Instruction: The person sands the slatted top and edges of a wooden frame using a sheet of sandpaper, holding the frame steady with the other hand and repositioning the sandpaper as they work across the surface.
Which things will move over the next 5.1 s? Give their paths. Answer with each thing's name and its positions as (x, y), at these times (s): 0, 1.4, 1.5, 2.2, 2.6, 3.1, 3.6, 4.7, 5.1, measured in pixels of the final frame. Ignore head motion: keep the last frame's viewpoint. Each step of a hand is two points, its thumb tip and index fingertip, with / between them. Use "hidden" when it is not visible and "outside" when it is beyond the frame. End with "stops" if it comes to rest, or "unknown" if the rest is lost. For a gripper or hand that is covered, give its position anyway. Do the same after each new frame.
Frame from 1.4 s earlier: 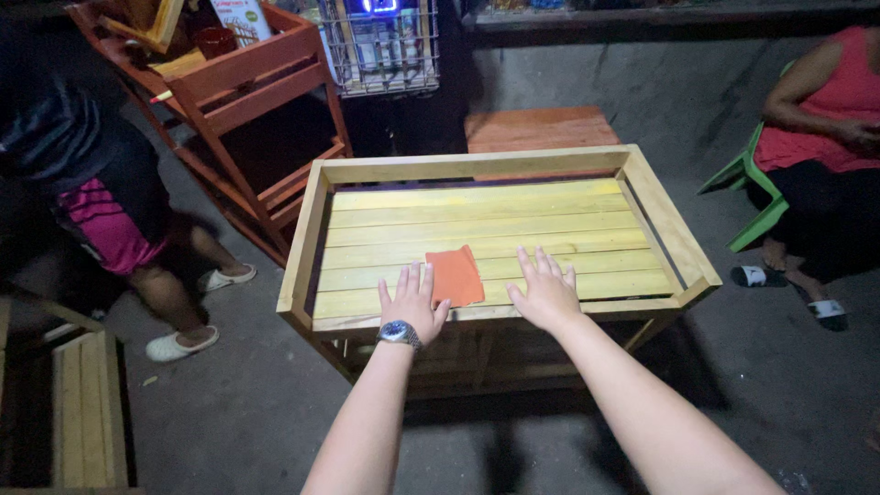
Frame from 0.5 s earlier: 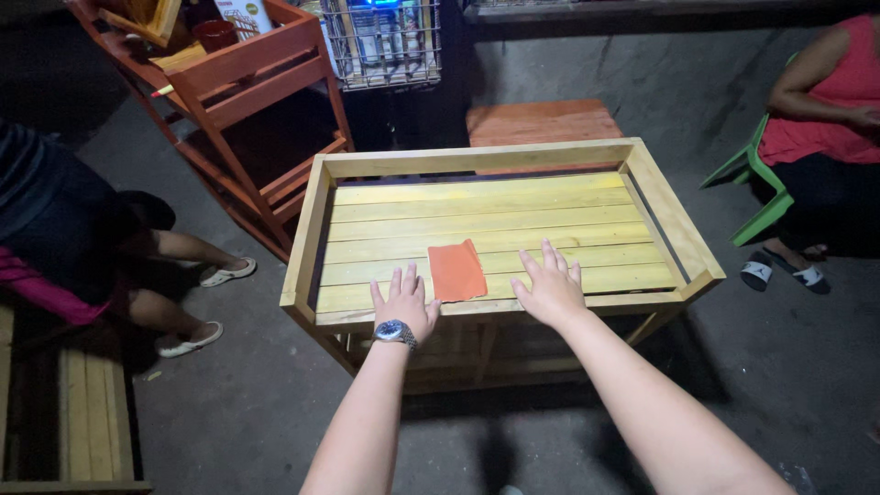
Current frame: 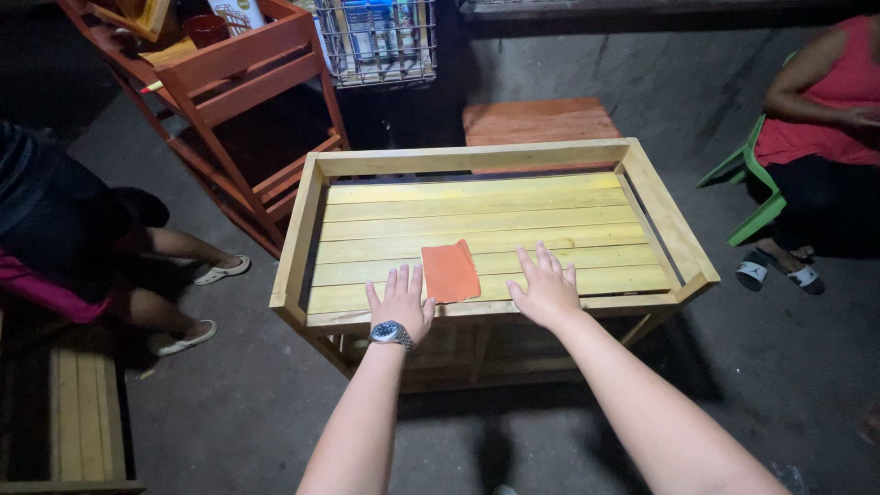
orange sandpaper sheet: (450, 272) (466, 254) (479, 251) (592, 135) (576, 152) (586, 153) (583, 152) (551, 152) (555, 162)
left hand: (431, 300)/(416, 264) (462, 258)/(463, 257) (468, 252)/(471, 250) (489, 181)/(480, 150) (473, 190)/(461, 147) (470, 190)/(461, 147) (471, 189)/(461, 149) (499, 171)/(483, 161) (539, 168)/(540, 167)
right hand: (509, 283)/(520, 245) (487, 271)/(511, 255) (496, 259)/(510, 248) (594, 162)/(596, 127) (561, 171)/(561, 145) (576, 170)/(579, 145) (578, 168)/(574, 147) (558, 157)/(541, 149) (572, 145)/(553, 143)

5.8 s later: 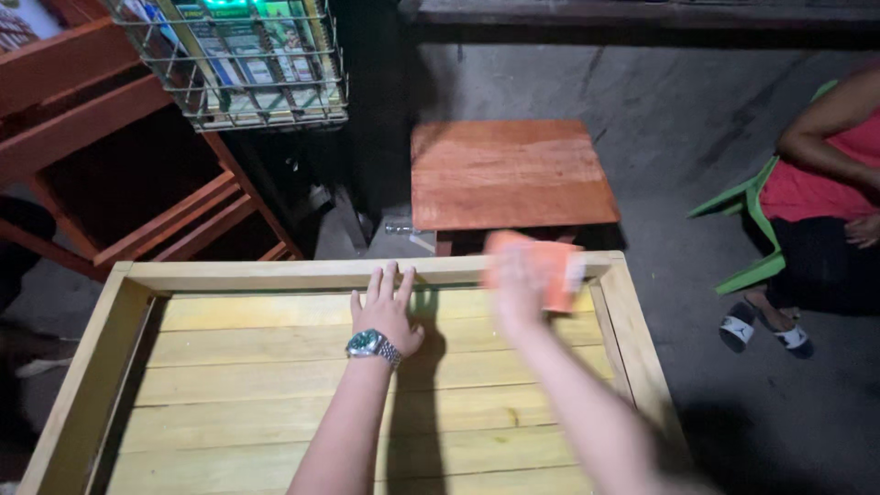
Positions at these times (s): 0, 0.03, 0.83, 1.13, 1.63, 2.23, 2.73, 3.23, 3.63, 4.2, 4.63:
orange sandpaper sheet: (532, 271) (509, 273) (553, 271) (485, 280) (527, 277) (648, 277) (609, 280) (573, 281) (496, 276) (454, 281) (362, 275)
left hand: (419, 331)/(409, 266) (420, 330)/(409, 265) (417, 333)/(409, 268) (418, 334)/(409, 268) (422, 332)/(410, 268) (467, 327)/(460, 258) (434, 327)/(422, 260) (324, 337)/(301, 279) (256, 361)/(240, 304) (174, 374)/(160, 318) (104, 385)/(105, 323)
right hand: (502, 276)/(500, 247) (482, 279)/(479, 251) (521, 279)/(517, 249) (462, 292)/(459, 262) (491, 277)/(493, 249) (624, 269)/(636, 237) (546, 278)/(548, 247) (526, 271)/(535, 247) (467, 280)/(473, 249) (421, 281)/(429, 245) (344, 297)/(342, 260)

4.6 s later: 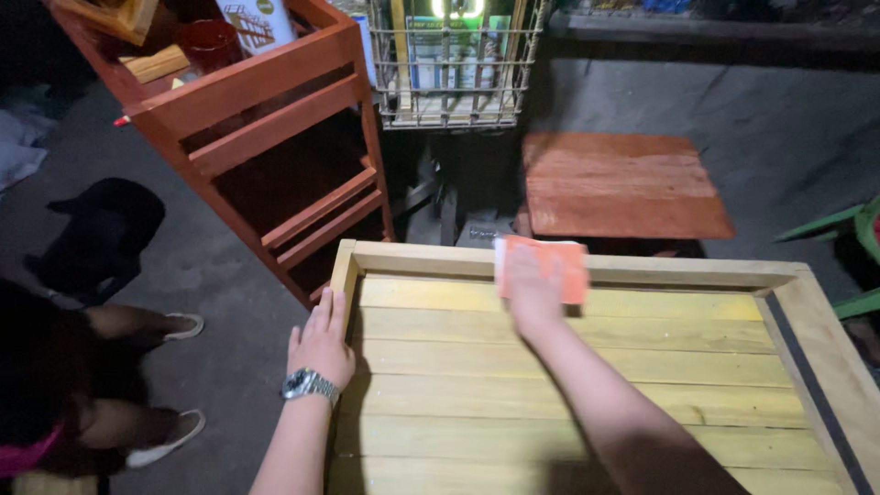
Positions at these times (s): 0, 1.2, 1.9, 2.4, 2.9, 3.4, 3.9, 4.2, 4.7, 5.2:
orange sandpaper sheet: (540, 269) (519, 270) (547, 275) (500, 267) (462, 259) (450, 260) (438, 256) (472, 265) (466, 271) (462, 260)
right hand: (522, 289)/(518, 254) (491, 274)/(490, 240) (521, 287)/(523, 245) (474, 282)/(471, 243) (438, 280)/(426, 244) (428, 278)/(422, 243) (416, 280)/(409, 244) (436, 271)/(438, 239) (440, 287)/(435, 246) (443, 280)/(429, 241)

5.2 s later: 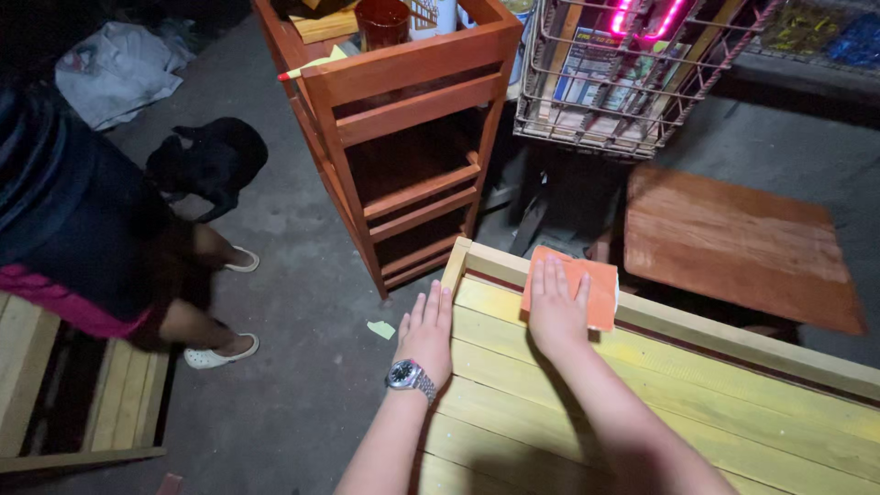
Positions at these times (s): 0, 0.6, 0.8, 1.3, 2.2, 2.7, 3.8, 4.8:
orange sandpaper sheet: (571, 287) (665, 326) (627, 319) (761, 362) (758, 362) (769, 369) (780, 378) (771, 399)
left hand: (435, 337)/(443, 287) (440, 340)/(442, 287) (436, 338)/(441, 285) (453, 358)/(435, 298) (656, 363)/(673, 317) (664, 360)/(680, 314) (686, 385)/(693, 318) (715, 382)/(715, 382)
right hand: (544, 302)/(540, 259) (629, 329)/(637, 286) (588, 302)/(603, 267) (703, 360)/(728, 319) (722, 366)/(724, 329) (737, 370)/(737, 333) (744, 374)/(749, 344) (836, 425)/(800, 390)

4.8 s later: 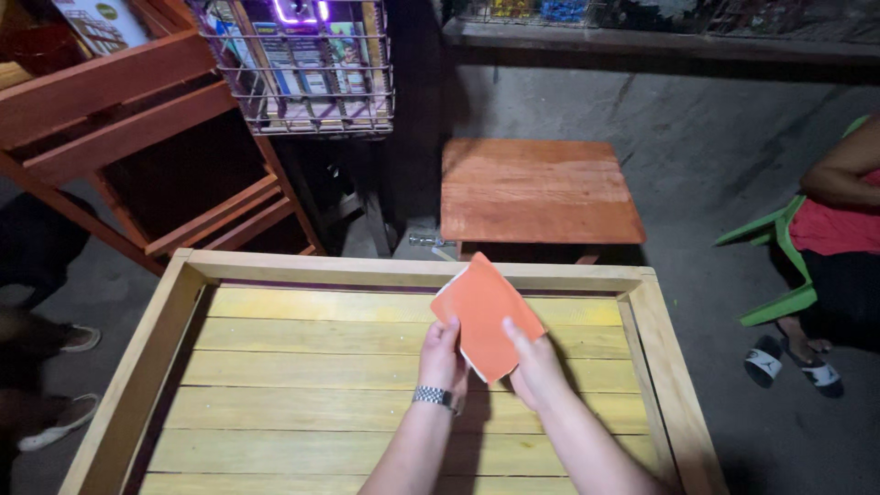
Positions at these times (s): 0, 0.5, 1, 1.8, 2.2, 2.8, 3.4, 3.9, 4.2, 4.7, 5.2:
orange sandpaper sheet: (485, 316) (580, 281) (616, 278) (552, 279) (588, 282) (571, 275) (532, 273) (477, 268) (535, 283) (517, 280) (492, 277)
left hand: (452, 316)/(456, 316) (435, 332)/(433, 276) (433, 315)/(433, 264) (436, 326)/(432, 265) (437, 325)/(431, 264) (435, 324)/(434, 265) (400, 316)/(413, 264) (365, 312)/(374, 262) (342, 322)/(345, 269) (294, 321)/(292, 264) (288, 322)/(291, 264)
right hand: (510, 321)/(500, 301) (556, 302)/(561, 267) (599, 289)/(597, 258) (536, 295)/(532, 266) (570, 290)/(574, 261) (559, 294)/(554, 270) (516, 290)/(516, 264) (462, 290)/(455, 262) (506, 281)/(514, 278) (488, 286)/(495, 256) (464, 287)/(478, 253)

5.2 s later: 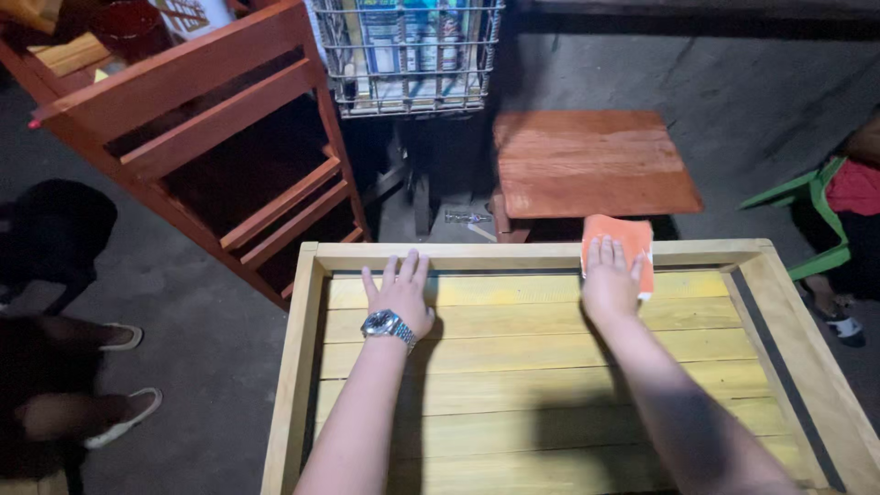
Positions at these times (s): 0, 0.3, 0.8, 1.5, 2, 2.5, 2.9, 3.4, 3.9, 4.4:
orange sandpaper sheet: (617, 256) (508, 252) (498, 255) (488, 245) (447, 248) (439, 246) (459, 247) (462, 247) (464, 248) (407, 239)
left hand: (429, 312)/(423, 253) (427, 311)/(422, 253) (424, 311)/(421, 254) (359, 324)/(345, 272) (313, 336)/(301, 280) (312, 337)/(300, 283) (312, 336)/(302, 280) (312, 335)/(302, 280) (311, 337)/(301, 281) (307, 408)/(272, 358)
right hand: (586, 266)/(598, 233) (493, 280)/(490, 254) (481, 275)/(477, 244) (470, 273)/(463, 248) (426, 270)/(427, 243) (412, 271)/(410, 237) (434, 269)/(434, 245) (437, 269)/(433, 238) (447, 273)/(439, 238) (398, 272)/(384, 238)

